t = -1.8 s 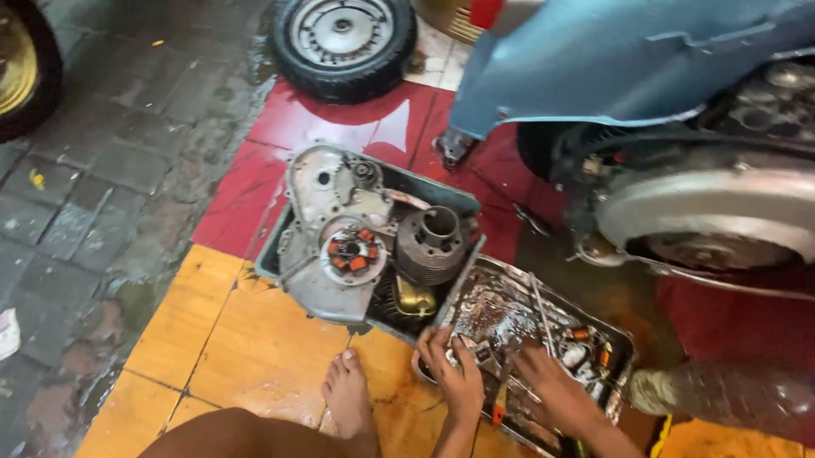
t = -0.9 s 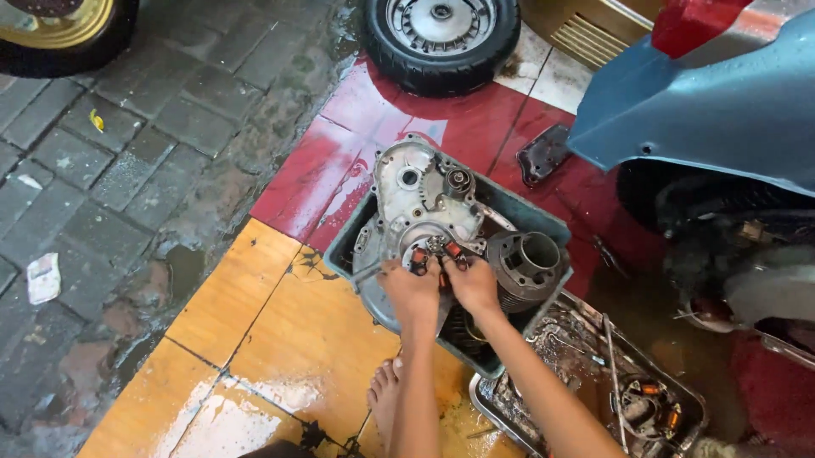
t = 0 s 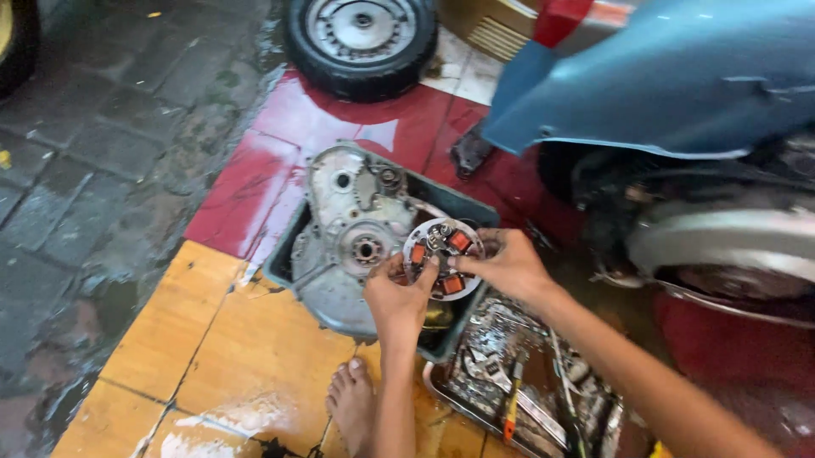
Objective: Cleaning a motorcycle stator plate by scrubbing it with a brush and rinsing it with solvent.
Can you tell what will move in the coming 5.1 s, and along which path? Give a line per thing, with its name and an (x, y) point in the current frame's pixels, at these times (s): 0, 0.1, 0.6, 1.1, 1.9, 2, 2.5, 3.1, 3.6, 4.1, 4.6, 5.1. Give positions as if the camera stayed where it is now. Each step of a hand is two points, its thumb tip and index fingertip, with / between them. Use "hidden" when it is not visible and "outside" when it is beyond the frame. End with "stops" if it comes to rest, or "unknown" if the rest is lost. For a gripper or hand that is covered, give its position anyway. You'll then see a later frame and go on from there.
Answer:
round stator plate with copper coils: (443, 258) (484, 267) (631, 392) (594, 398) (603, 389) (597, 385) (552, 370) (560, 372) (566, 372) (557, 372) stops
dirty plastic bottle with blue cap: (749, 420) (749, 420) (749, 420) (749, 420) (731, 417) (706, 414) (672, 444) outside outside outside outside outside
left hand: (432, 261)/(403, 260) (467, 267)/(440, 269) (601, 356)/(618, 359) (570, 371)/(588, 379) (582, 361)/(599, 367) (577, 358)/(595, 366) (543, 356)/(536, 354) (572, 370)/(525, 363) (571, 367)/(539, 353) (550, 362)/(543, 362) (555, 376)/(530, 370) (568, 387)/(527, 366)
right hand: (453, 262)/(469, 243) (497, 268)/(508, 250) (651, 395)/(653, 403) (659, 421)/(660, 413) (694, 418)/(745, 405) (680, 439)/(706, 406) outside/(661, 430) outside/(664, 417) outside/(674, 443) outside outside outside

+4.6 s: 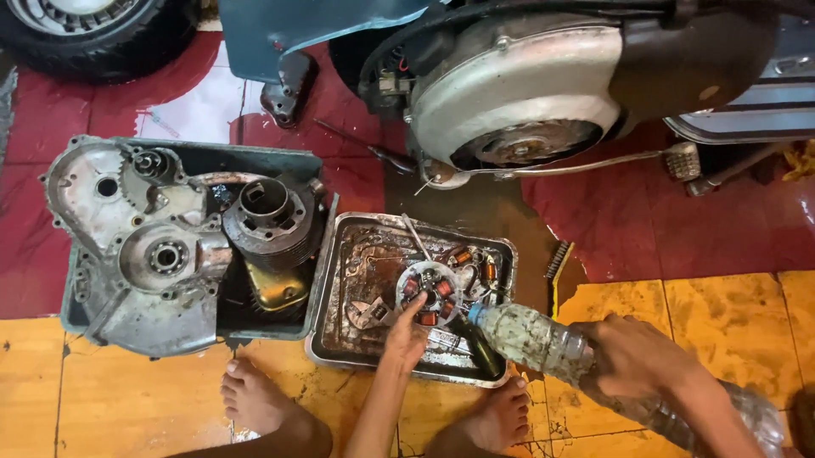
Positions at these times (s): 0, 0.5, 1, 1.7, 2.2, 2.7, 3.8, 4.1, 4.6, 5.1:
round stator plate with copper coils: (429, 294) (429, 296) (422, 293) (399, 314) (431, 314) (452, 293) (378, 275) (374, 283) (378, 283) (390, 281)
dirty plastic bottle with blue cap: (618, 371) (598, 370) (607, 378) (583, 386) (518, 351) (605, 286) (602, 294) (607, 307) stops
left hand: (426, 296)/(417, 296) (437, 302)/(411, 294) (405, 290)/(414, 288) (389, 314)/(426, 289) (421, 303)/(441, 298) (441, 293)/(441, 296) (372, 274)/(360, 288) (369, 283)/(370, 285) (373, 282)/(378, 282) (363, 270)/(370, 268)
right hand: (609, 377)/(578, 339) (595, 379)/(585, 358) (577, 396)/(552, 341) (561, 403)/(527, 350) (525, 391)/(511, 353) (561, 309)/(597, 283) (547, 322)/(594, 330) (542, 317)/(602, 346) (491, 343)/(500, 341) (403, 335)/(401, 330)

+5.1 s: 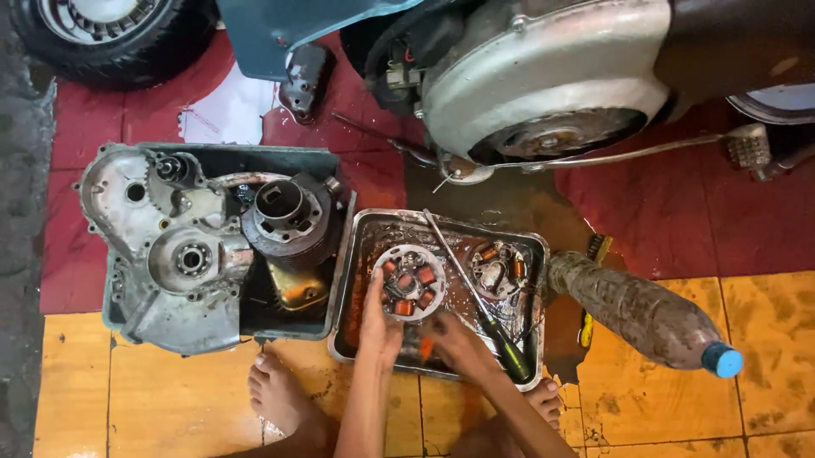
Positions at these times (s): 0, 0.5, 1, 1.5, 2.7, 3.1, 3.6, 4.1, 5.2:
round stator plate with copper coils: (409, 282) (443, 294) (462, 331) (455, 370) (470, 415) (463, 416) (459, 403) (459, 397) (458, 386)
paintbrush with orange and yellow handle: (428, 341) (529, 298) (546, 433) (528, 364) (484, 392) (445, 407) (490, 348) (504, 358) (513, 360)
left hand: (380, 273)/(389, 268) (409, 285)/(404, 285) (412, 312)/(430, 290) (394, 348)/(419, 324) (472, 420)/(459, 388) (469, 431)/(453, 374) (456, 417)/(441, 372) (455, 416)/(427, 362) (455, 405)/(432, 352)
right hand: (425, 336)/(424, 330) (509, 310)/(515, 292) (524, 429)/(485, 386) (516, 350)/(500, 362) (467, 386)/(461, 385) (433, 416)/(427, 410) (481, 362)/(517, 374) (481, 362)/(485, 355) (495, 353)/(493, 348)

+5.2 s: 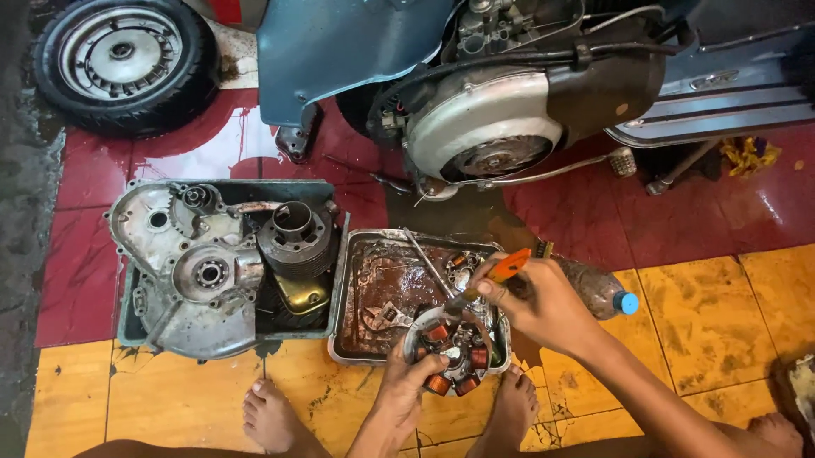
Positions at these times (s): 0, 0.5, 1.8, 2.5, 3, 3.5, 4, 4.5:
round stator plate with copper coils: (448, 351) (442, 340) (430, 316) (421, 311) (418, 308) (408, 303) (400, 303) (398, 305)
paintbrush with orange and yellow handle: (486, 281) (496, 274) (445, 376) (422, 402) (416, 407) (426, 401) (441, 400) (452, 390)
left hand: (448, 360)/(425, 331) (436, 345)/(422, 336) (391, 315)/(418, 332) (375, 311)/(405, 321) (376, 317)/(405, 308) (364, 310)/(375, 312) (356, 319)/(382, 305) (355, 321)/(370, 315)
right hand: (475, 286)/(473, 289) (489, 274)/(490, 285) (441, 382)/(429, 383) (415, 442)/(411, 417) outside/(408, 417) (427, 423)/(424, 408) outside/(434, 406) (446, 443)/(437, 405)

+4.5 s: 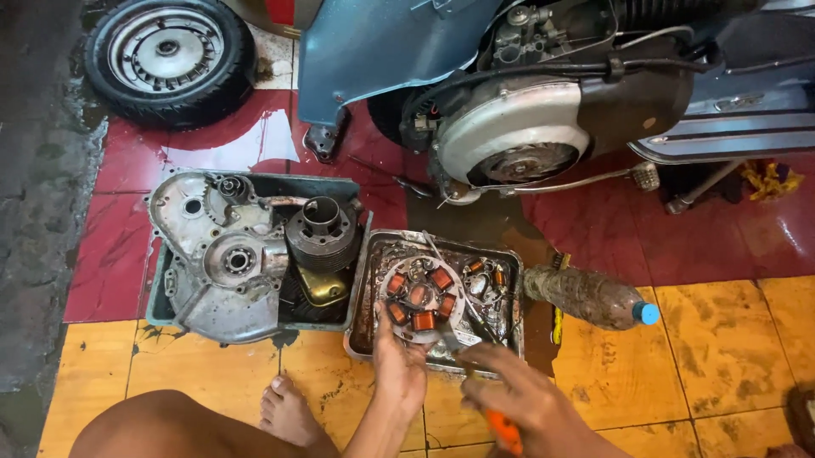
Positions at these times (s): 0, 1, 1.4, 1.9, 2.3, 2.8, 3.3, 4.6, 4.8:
round stator plate with copper coils: (422, 299) (426, 309) (429, 313) (437, 317) (440, 324) (447, 329) (454, 345) (479, 374) (480, 374)
paintbrush with orange and yellow handle: (475, 382) (535, 305) (544, 312) (539, 318) (546, 308) (550, 303) (548, 297) (542, 302) (538, 303)
left hand: (380, 311)/(392, 308) (387, 314)/(408, 299) (387, 310)/(411, 300) (406, 309)/(415, 308) (412, 309)/(419, 308) (419, 312)/(426, 310) (431, 322)/(429, 330) (481, 354)/(468, 354) (482, 354)/(470, 355)
right hand: (466, 433)/(460, 394) (540, 297)/(523, 308) (518, 307)/(509, 301) (508, 317)/(499, 311) (522, 306)/(514, 301) (524, 308)/(516, 297) (526, 301)/(515, 294) (511, 313)/(504, 303) (508, 317)/(502, 310)

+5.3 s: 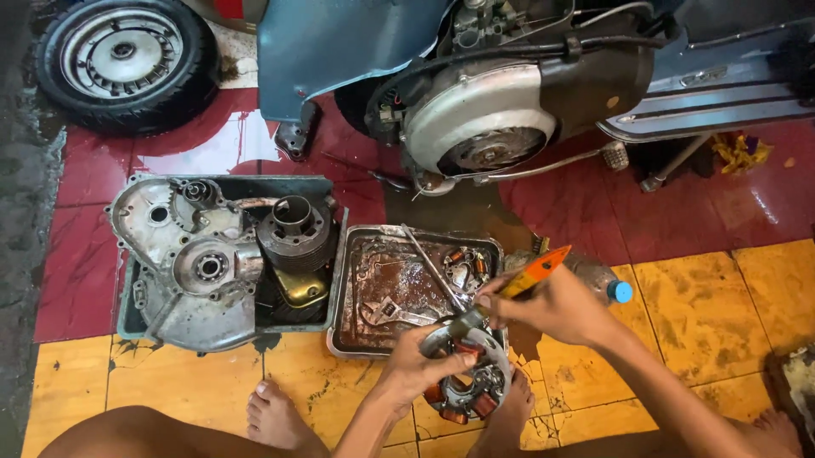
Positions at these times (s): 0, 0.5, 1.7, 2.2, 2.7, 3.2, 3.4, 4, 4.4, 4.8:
round stator plate with copper coils: (466, 374) (466, 376) (451, 345) (449, 347) (454, 346) (441, 311) (436, 304) (415, 300) (421, 306) (430, 315)
paintbrush with orange and yellow handle: (511, 290) (499, 294) (495, 301) (503, 296) (505, 291) (461, 359) (458, 363) (482, 358) (492, 336) (479, 337)
left hand: (476, 362)/(458, 361) (479, 363)/(455, 363) (413, 309)/(434, 333) (411, 307)/(427, 316) (416, 308)/(428, 322) (404, 316)/(405, 318) (395, 313)/(421, 320) (370, 315)/(390, 310) (380, 320)/(405, 305) (376, 313)/(405, 310)
right hand: (486, 309)/(480, 306) (481, 312)/(475, 309) (467, 319)/(458, 312) (471, 308)/(464, 298) (473, 304)/(468, 300) (435, 365)/(422, 342) (432, 364)/(420, 340) (447, 361)/(435, 349) (456, 334)/(443, 314) (445, 341)/(433, 324)

